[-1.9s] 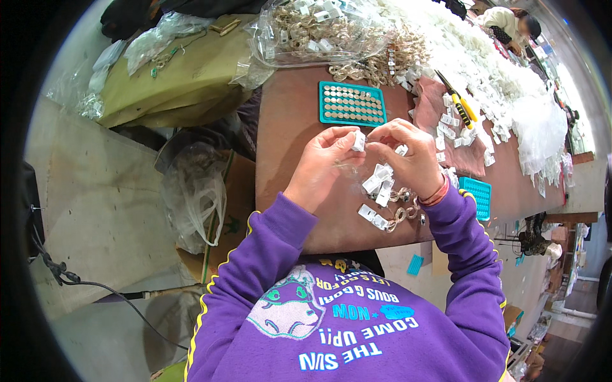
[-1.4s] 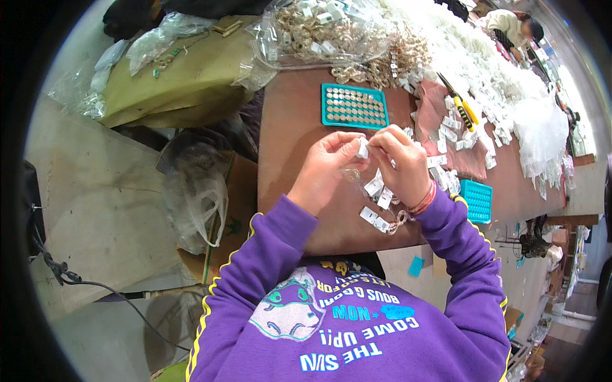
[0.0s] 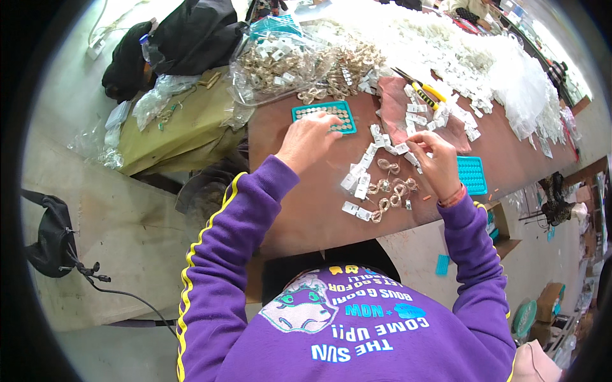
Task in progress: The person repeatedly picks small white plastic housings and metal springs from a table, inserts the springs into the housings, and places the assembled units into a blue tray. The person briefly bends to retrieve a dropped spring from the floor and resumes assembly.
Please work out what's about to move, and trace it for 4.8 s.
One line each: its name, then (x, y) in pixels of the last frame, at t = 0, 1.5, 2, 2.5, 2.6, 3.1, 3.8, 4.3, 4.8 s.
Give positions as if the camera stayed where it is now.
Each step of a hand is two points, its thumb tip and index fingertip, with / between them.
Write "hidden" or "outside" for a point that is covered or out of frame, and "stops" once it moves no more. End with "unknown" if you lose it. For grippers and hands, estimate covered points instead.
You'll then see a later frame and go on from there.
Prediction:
white hinged plastic housing: hidden (316, 170) (293, 181) (311, 197) (313, 197) (313, 193) (318, 178) (324, 178) (345, 191)
coiled copper light wire: (387, 166) (374, 141) (367, 165) hidden hidden hidden (352, 197) (359, 216) (367, 242)
left hand: (339, 132)/(338, 121) (333, 164)/(340, 157) (323, 175)/(322, 161) (343, 187)/(336, 169) (343, 187)/(337, 170) (345, 190)/(339, 173) (329, 189)/(326, 172) (328, 194)/(320, 185) (346, 211)/(339, 201)
right hand: (410, 143)/(411, 139) (374, 148)/(379, 148) (365, 174)/(371, 163) (354, 186)/(350, 177) (351, 185)/(348, 179) (350, 187)/(347, 181) (347, 180)/(340, 180) (338, 193)/(335, 192) (348, 204)/(348, 202)

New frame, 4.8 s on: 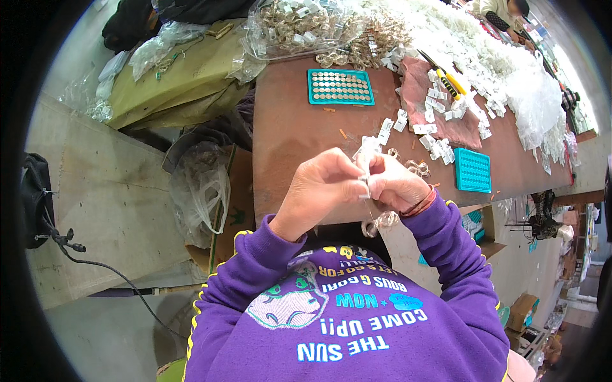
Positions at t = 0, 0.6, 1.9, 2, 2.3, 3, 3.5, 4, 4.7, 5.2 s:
white hinged plastic housing: (363, 164) (343, 146) (336, 109) (332, 100) (330, 101) (333, 97) (340, 99) (348, 101) (342, 97) (339, 101)
coiled copper light wire: (380, 223) (366, 194) (362, 141) (353, 132) (336, 136) (342, 137) (349, 137) (350, 140) (344, 145) (343, 141)
left hand: (361, 186)/(356, 174) (346, 162)/(337, 157) (326, 113)/(331, 114) (321, 103)/(326, 104) (321, 102)/(326, 106) (324, 102)/(329, 102) (331, 104)/(334, 100) (338, 106)/(343, 104) (330, 105)/(337, 103) (328, 104)/(334, 103)
right hand: (366, 179)/(365, 176) (357, 174)/(356, 172) (382, 126)/(382, 116) (386, 104)/(385, 96) (369, 83)/(369, 81) (358, 81)/(355, 77) (354, 103)/(353, 96) (356, 110)/(352, 104) (349, 120)/(342, 104) (368, 89)/(368, 88)

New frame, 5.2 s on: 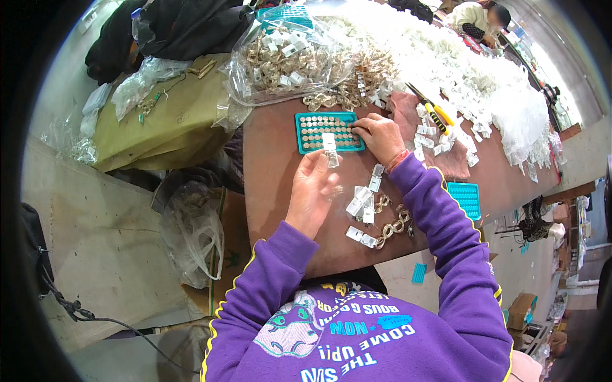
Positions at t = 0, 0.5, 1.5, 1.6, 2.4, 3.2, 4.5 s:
white hinged plastic housing: (330, 150) (332, 149) (332, 152) (335, 153) (337, 161) (331, 159) (342, 163)
left hand: (318, 154)/(324, 152) (324, 155)/(327, 150) (325, 156)/(328, 151) (326, 157)/(331, 152) (323, 156)/(336, 152) (321, 156)/(323, 149) (330, 159)/(336, 155)
right hand: (356, 129)/(356, 127) (355, 141)/(353, 136) (345, 158)/(344, 140) (346, 154)/(345, 138) (342, 174)/(336, 155) (367, 161)/(360, 155) (357, 160)/(346, 151)

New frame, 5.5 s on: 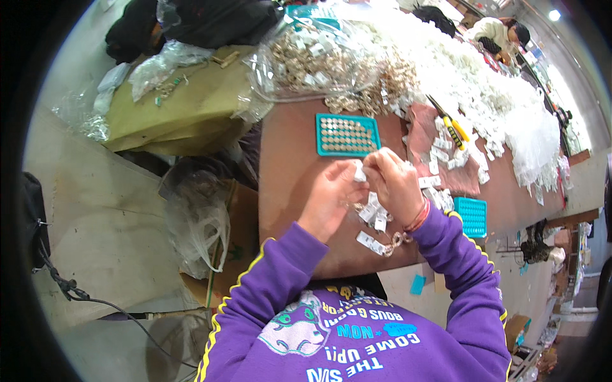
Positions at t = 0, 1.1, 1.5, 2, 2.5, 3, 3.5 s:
white hinged plastic housing: (390, 190) (390, 190) (365, 194) (332, 200) (345, 185) (326, 188) (321, 195)
coiled copper light wire: (394, 212) (394, 212) (394, 212) (397, 202) (410, 171) (387, 190) (384, 195)
left hand: (350, 165)/(357, 164) (350, 105)/(344, 78) (395, 178)/(387, 165) (330, 198)/(325, 192) (340, 187)/(344, 166) (346, 185)/(351, 178) (342, 187)/(347, 180)
right hand: (368, 170)/(372, 167) (461, 211)/(460, 203) (443, 208)/(444, 199) (407, 199)/(406, 194) (422, 179)/(420, 175) (395, 201)/(400, 196) (399, 219)/(400, 212)

